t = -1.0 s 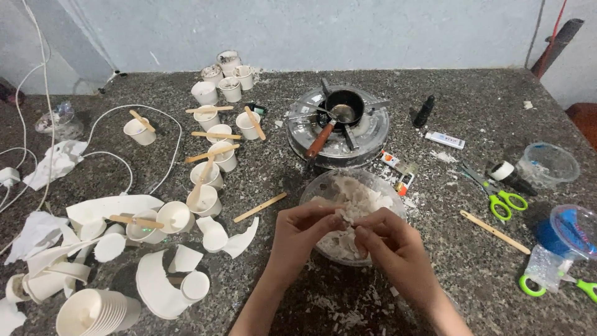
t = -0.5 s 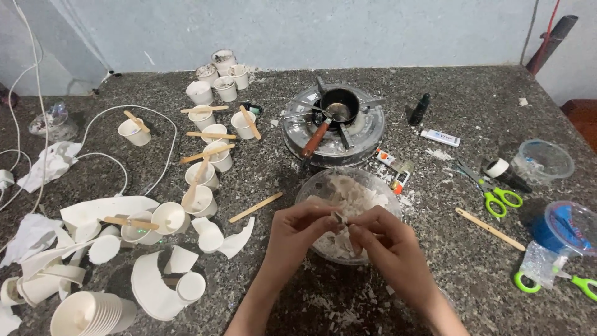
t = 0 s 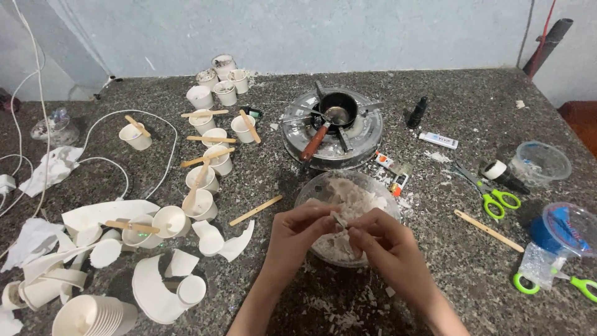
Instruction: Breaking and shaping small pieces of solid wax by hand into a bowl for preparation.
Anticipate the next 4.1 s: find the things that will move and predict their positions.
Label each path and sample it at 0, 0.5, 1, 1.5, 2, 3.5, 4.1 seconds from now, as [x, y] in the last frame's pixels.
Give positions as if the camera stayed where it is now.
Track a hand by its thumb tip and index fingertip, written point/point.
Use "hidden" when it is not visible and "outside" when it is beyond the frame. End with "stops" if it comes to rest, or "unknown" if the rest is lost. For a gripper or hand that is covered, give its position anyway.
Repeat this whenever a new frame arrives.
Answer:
left hand: [334, 219]/[341, 211] [337, 220]/[345, 212] [335, 217]/[340, 216] [332, 215]/[336, 224] [334, 221]/[332, 223] [336, 225]/[340, 223] [335, 223]/[335, 236]

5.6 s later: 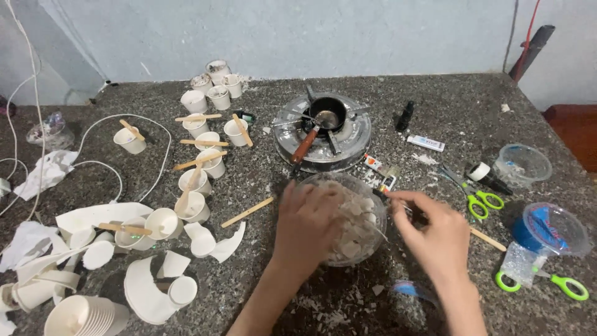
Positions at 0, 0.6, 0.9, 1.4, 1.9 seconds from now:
small wax piece with dark wick stub: [381, 195] [363, 198] [343, 207] [332, 214] [334, 213]
left hand: [344, 215]/[341, 197] [346, 199]/[343, 185] [334, 210]/[331, 202] [328, 214]/[323, 209] [329, 218]/[326, 215]
right hand: [394, 202]/[388, 193] [372, 213]/[367, 203] [354, 222]/[349, 213] [342, 228]/[338, 222] [343, 228]/[339, 222]

